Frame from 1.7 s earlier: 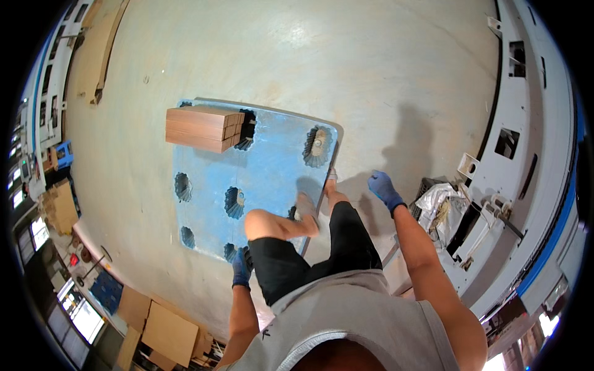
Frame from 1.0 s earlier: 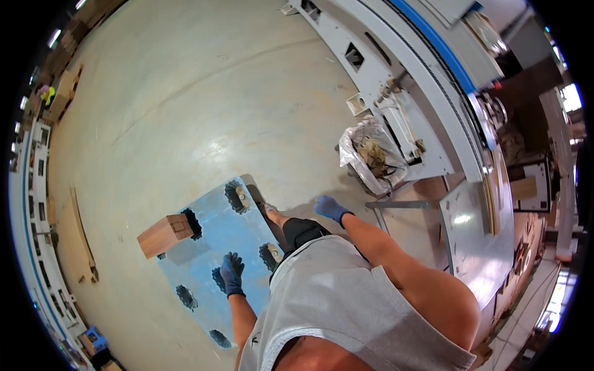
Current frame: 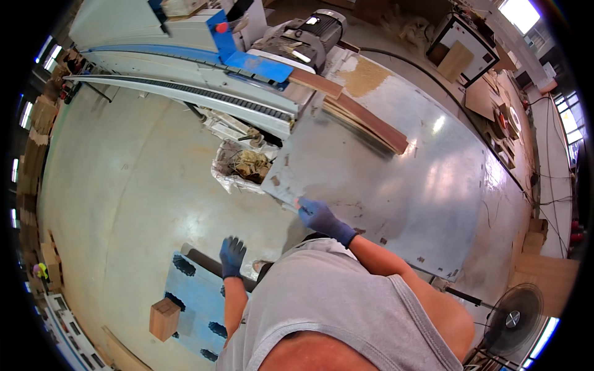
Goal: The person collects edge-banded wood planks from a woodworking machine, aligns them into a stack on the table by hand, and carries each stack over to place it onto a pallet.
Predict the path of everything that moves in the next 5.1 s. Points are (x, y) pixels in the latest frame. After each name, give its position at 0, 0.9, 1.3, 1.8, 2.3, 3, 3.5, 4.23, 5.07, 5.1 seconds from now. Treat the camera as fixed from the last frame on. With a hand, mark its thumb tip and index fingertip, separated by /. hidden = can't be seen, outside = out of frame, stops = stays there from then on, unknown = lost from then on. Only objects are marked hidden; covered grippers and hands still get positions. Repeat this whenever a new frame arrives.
brown wood plank: (316, 83) (316, 83) (316, 83) (323, 87) (357, 116) hidden hidden hidden hidden hidden
brown wood plank: hidden hidden hidden hidden (298, 75) (298, 75) (325, 90) (370, 118) hidden hidden
left hand: (231, 246)/(238, 238) (273, 186)/(263, 178) (270, 188)/(260, 179) (272, 188)/(261, 180) (275, 190)/(268, 181) stops
right hand: (300, 211)/(297, 205) (389, 155)/(390, 156) (382, 162)/(382, 160) (351, 98)/(354, 77) (387, 135)/(390, 120) (375, 125)/(380, 107) (352, 110)/(354, 95) (404, 151)/(407, 133) (348, 104)/(349, 90) (347, 104)/(348, 90)

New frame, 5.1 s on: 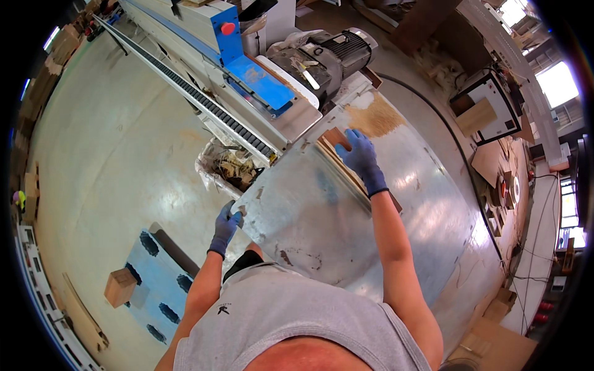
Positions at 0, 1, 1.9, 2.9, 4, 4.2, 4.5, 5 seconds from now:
stack of brown wood planks: (353, 173) (353, 173) (363, 173) (280, 241) (300, 253) (314, 246) (305, 245) (304, 246)
brown wood plank: hidden (313, 116) (367, 168) hidden hidden hidden hidden hidden
left hand: (239, 214)/(234, 201) (240, 215)/(236, 203) (238, 212)/(233, 199) (234, 227)/(249, 224) (239, 229)/(250, 223) (255, 219)/(265, 211) (264, 201)/(269, 194) (268, 215)/(272, 203)
right hand: (338, 147)/(345, 131) (341, 154)/(349, 137) (371, 175)/(376, 159) (283, 250)/(277, 229) (307, 266)/(290, 237) (321, 258)/(311, 223) (304, 262)/(307, 232) (303, 263)/(309, 233)

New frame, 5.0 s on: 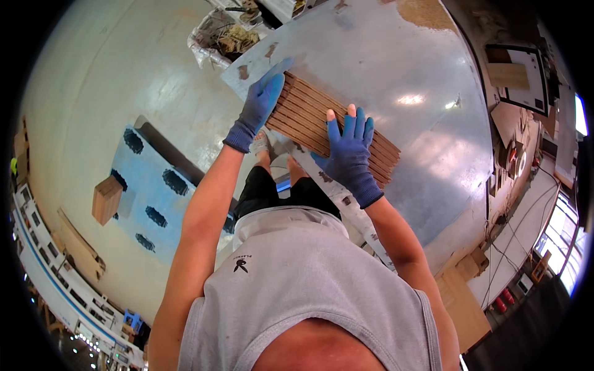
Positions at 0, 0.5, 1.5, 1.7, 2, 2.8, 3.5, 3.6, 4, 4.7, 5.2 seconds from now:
stack of brown wood planks: (329, 125) (335, 127) (338, 131) (339, 132) (342, 135) (340, 125) (216, 141) (182, 149) (119, 205) (114, 224) (121, 216)
left hand: (281, 78)/(288, 64) (281, 79)/(295, 66) (286, 83)/(297, 70) (285, 82)/(295, 68) (334, 114)/(333, 93) (286, 111)/(278, 93) (186, 144)/(211, 119) (161, 160)/(182, 132) (111, 224)/(112, 202) (111, 233)/(113, 223) (120, 222)/(122, 215)
right hand: (318, 151)/(335, 110) (326, 159)/(345, 116) (327, 160)/(345, 118) (329, 156)/(343, 120) (328, 156)/(344, 121) (339, 159)/(351, 125) (223, 163)/(223, 128) (190, 169)/(187, 136) (128, 210)/(124, 190) (109, 229)/(110, 214) (121, 212)/(122, 199)

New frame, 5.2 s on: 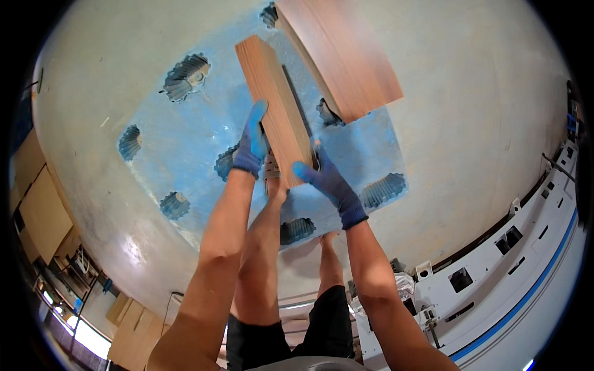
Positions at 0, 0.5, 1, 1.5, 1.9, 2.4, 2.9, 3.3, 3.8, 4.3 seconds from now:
stack of brown wood planks: (276, 111) (281, 79) (285, 82) (294, 81) (304, 85) (307, 86) (299, 76) (294, 67) (293, 66) (291, 70)
left hand: (261, 104)/(273, 99) (271, 68)/(276, 68) (274, 67)/(279, 67) (279, 66)/(283, 69) (286, 63)/(288, 62) (291, 56)/(290, 55) (262, 42)/(266, 49) (269, 13)/(277, 18) (272, 22)/(276, 26) (262, 40)/(265, 40)
right hand: (294, 170)/(314, 144) (297, 119)/(309, 111) (301, 116)/(306, 106) (311, 119)/(311, 111) (319, 115)/(321, 109) (324, 113)/(325, 107) (322, 113)/(325, 108) (326, 117)/(330, 112) stops

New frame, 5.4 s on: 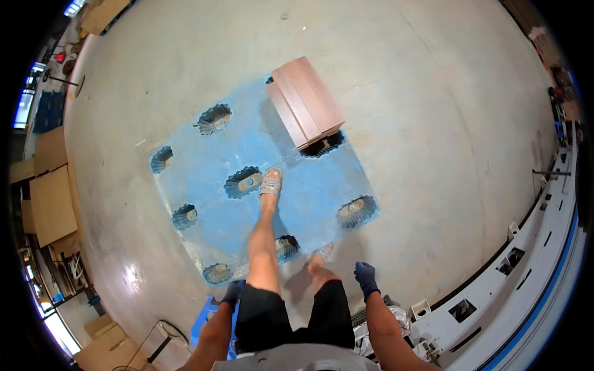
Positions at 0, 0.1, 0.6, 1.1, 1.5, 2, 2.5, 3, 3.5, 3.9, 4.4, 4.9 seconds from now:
left hand: (246, 279)/(247, 279) (248, 295)/(249, 293) (239, 269)/(241, 272) (233, 300)/(232, 297) (259, 309)/(260, 303) (290, 345)/(289, 342) (276, 351)/(275, 349) (272, 339)/(271, 337) (263, 334)/(261, 333) (264, 336)/(260, 334) (269, 338)/(263, 336) (272, 340)/(265, 338)
right hand: (357, 261)/(355, 264) (367, 269)/(365, 271) (365, 301)/(361, 302) (306, 357)/(304, 359) outside outside outside stops

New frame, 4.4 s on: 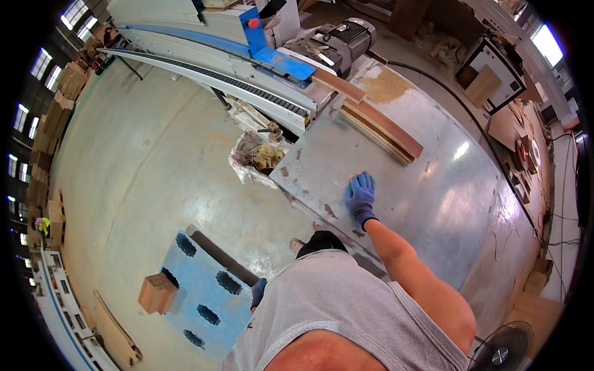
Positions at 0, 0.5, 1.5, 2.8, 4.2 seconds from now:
left hand: (266, 280)/(267, 284) (265, 277)/(267, 283) (267, 274)/(270, 277) (266, 273)/(267, 277) (352, 166)/(354, 168)
right hand: (351, 186)/(353, 178) (351, 188)/(353, 179) (351, 187)/(353, 178) (352, 187)/(354, 178) (390, 115)/(388, 121)

